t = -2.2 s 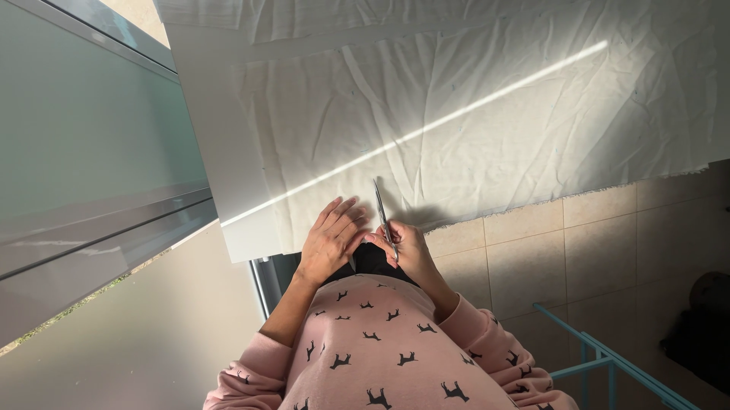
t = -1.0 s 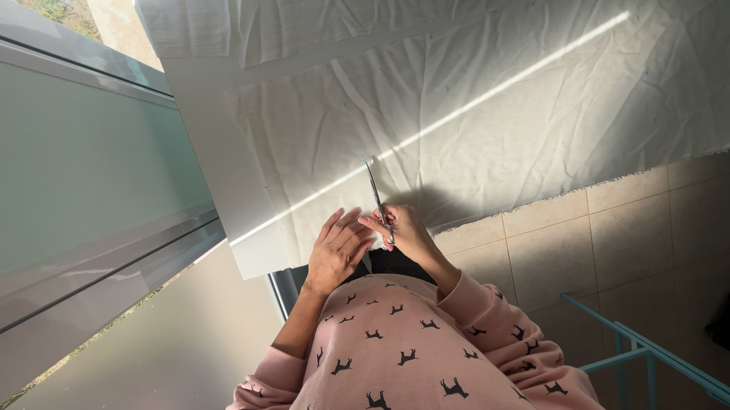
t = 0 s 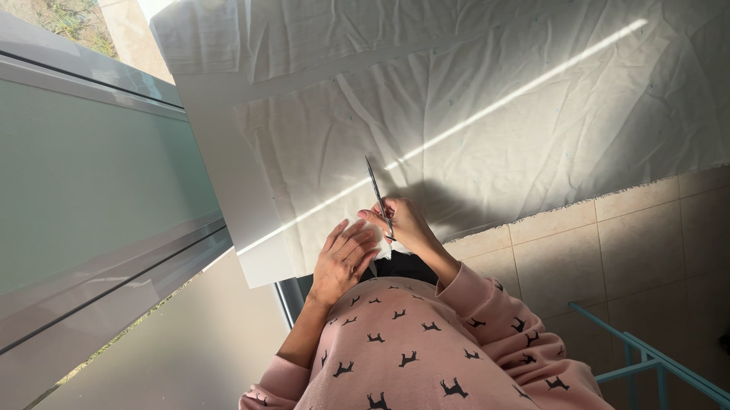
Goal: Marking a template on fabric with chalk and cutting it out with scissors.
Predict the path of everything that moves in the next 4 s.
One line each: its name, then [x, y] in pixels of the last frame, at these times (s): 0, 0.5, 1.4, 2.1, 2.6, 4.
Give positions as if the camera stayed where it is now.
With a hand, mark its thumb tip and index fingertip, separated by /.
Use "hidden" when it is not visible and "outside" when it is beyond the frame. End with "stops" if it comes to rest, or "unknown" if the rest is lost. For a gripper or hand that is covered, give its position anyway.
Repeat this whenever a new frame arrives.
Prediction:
metal scissors: [380, 203] [378, 190] [375, 178] [370, 164] [363, 152] [351, 123]
left hand: [379, 250]/[375, 243] [380, 251]/[377, 244] [339, 203]/[320, 173] stops
right hand: [362, 212]/[376, 221] [360, 197]/[373, 207] [357, 190]/[368, 199] [350, 173]/[364, 182] [343, 159]/[356, 171] [328, 130]/[343, 146]

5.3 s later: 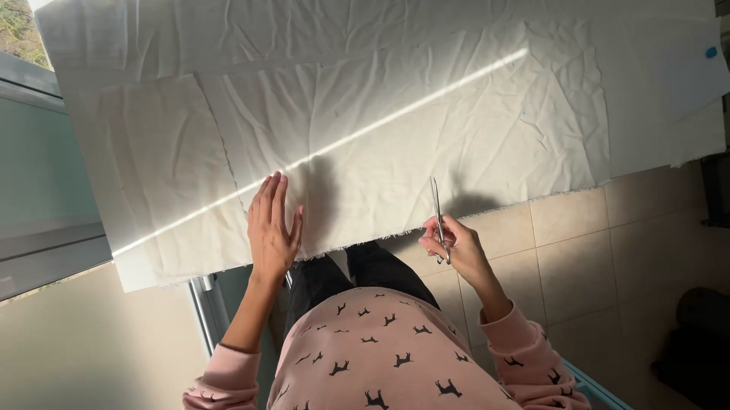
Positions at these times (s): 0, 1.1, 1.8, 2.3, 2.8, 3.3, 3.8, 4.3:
metal scissors: [439, 223] [387, 274] [385, 274] [382, 263] [378, 250] [378, 239] [376, 233] [373, 224]
long cream fabric strip: [411, 145] [425, 145] [423, 144] [427, 145] stops
left hand: [303, 205]/[286, 176] [374, 240]/[372, 249] [372, 241]/[371, 246] [374, 242]/[372, 248] [378, 240]/[373, 257] [382, 239]/[378, 256] [372, 244]/[370, 251] [371, 243]/[367, 247]
right hand: [423, 242]/[426, 226] [377, 287]/[381, 290] [368, 284]/[383, 296] [366, 273]/[381, 286] [363, 259]/[377, 276] [359, 247]/[371, 264] [358, 238]/[371, 257] [353, 231]/[369, 249]

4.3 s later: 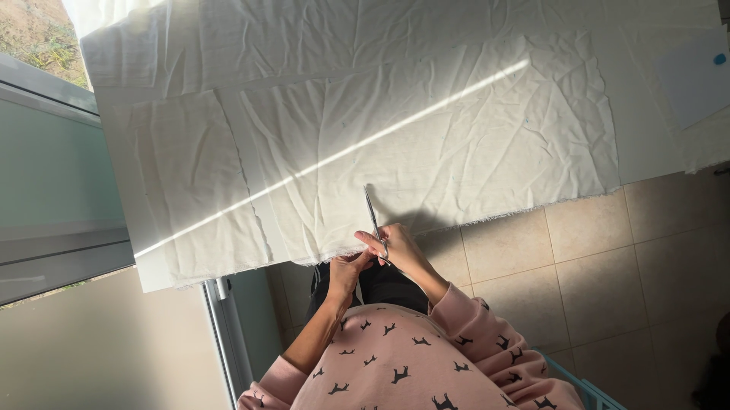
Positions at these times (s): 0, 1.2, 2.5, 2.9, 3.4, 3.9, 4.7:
metal scissors: [376, 229] [370, 204] [363, 183] [360, 172] [359, 168] [357, 164] [350, 141]
long cream fabric strip: [430, 150] [435, 144] [440, 128] stops
left hand: [376, 249]/[372, 253] [377, 246]/[373, 252] [381, 260]/[380, 255] [374, 239]/[385, 220] [378, 245]/[393, 224] stops
right hand: [357, 235]/[373, 254] [349, 209]/[365, 227] [340, 185]/[357, 203] [340, 175]/[357, 195] [339, 174]/[356, 192] [334, 162]/[351, 182] [327, 142]/[343, 162]

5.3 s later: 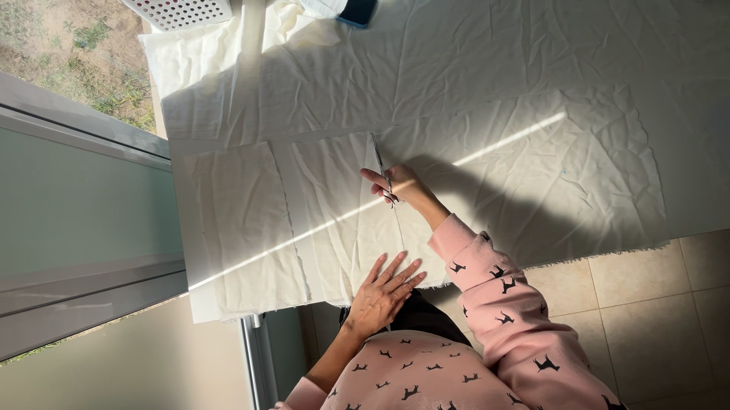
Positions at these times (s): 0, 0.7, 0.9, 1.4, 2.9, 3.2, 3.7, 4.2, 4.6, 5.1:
metal scissors: [383, 173] [381, 166] [379, 161] [412, 172] [420, 251] [576, 230] [525, 251] [480, 336] [471, 331] [466, 322]
long cream fabric strip: [476, 195] [476, 195] [476, 195] [476, 195] [476, 195] [511, 199] [518, 233] [507, 229] [518, 227] [517, 219]
small cream fabric rectangle: [346, 222] [346, 222] [346, 222] [353, 220] [252, 225] [247, 220] stops
left hand: [413, 292]/[428, 272] [410, 293]/[425, 270] [409, 294]/[424, 270] [354, 227]/[349, 204] [255, 176]/[251, 153] [425, 234]/[426, 202] [390, 245]/[390, 214] [445, 285]/[449, 293] [455, 284]/[451, 295] [454, 286]/[449, 296]
right hand: [362, 170]/[376, 192] [360, 166]/[375, 182] [358, 162]/[373, 179] [394, 183]/[402, 191] [396, 261]/[407, 252] [547, 234]/[573, 230] [508, 270]/[528, 244] [465, 357]/[468, 355] [457, 342]/[460, 345] [453, 331]/[458, 334]

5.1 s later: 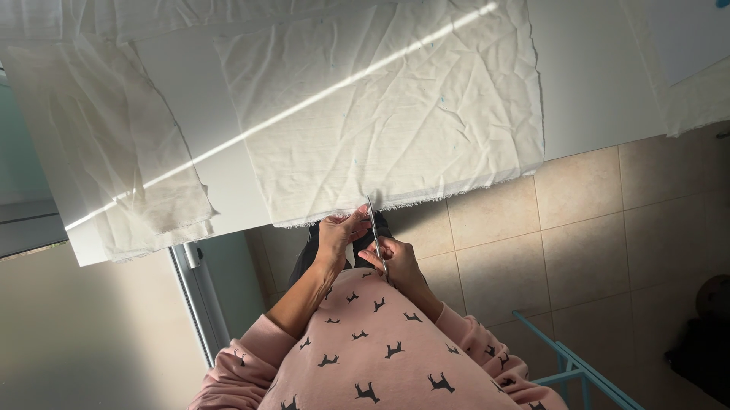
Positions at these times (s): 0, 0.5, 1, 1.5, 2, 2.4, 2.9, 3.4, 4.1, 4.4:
metal scissors: [378, 244] [376, 245] [375, 233] [372, 219] [367, 206] [365, 196] [361, 184] [359, 172] [355, 152] [354, 150]
right hand: [363, 254]/[369, 256] [359, 259]/[370, 267] [361, 246]/[372, 258] [358, 233]/[367, 246] [350, 215]/[361, 231] [346, 207]/[360, 225] [340, 191]/[353, 212] [338, 182]/[351, 201] [334, 158]/[348, 182] [331, 153]/[346, 177]

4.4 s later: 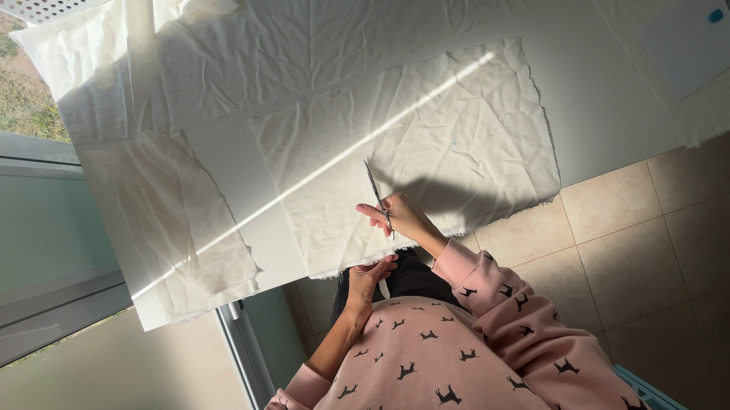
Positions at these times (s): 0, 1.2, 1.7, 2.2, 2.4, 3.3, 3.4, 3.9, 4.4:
metal scissors: [380, 203] [372, 178] [367, 169] [365, 162] [364, 158] [360, 143] [360, 142] [354, 129] [351, 123]
left hand: [392, 258]/[391, 257] [394, 262]/[395, 261] [394, 263]/[395, 263] [369, 223]/[368, 193] [375, 223]/[373, 196] stops
right hand: [360, 209]/[375, 228] [352, 183]/[369, 201] [344, 169]/[363, 190] [341, 163]/[360, 182] [342, 159]/[360, 177] [338, 144]/[358, 163] [338, 143]/[356, 162] [329, 131]/[349, 150] [326, 126]/[346, 144]

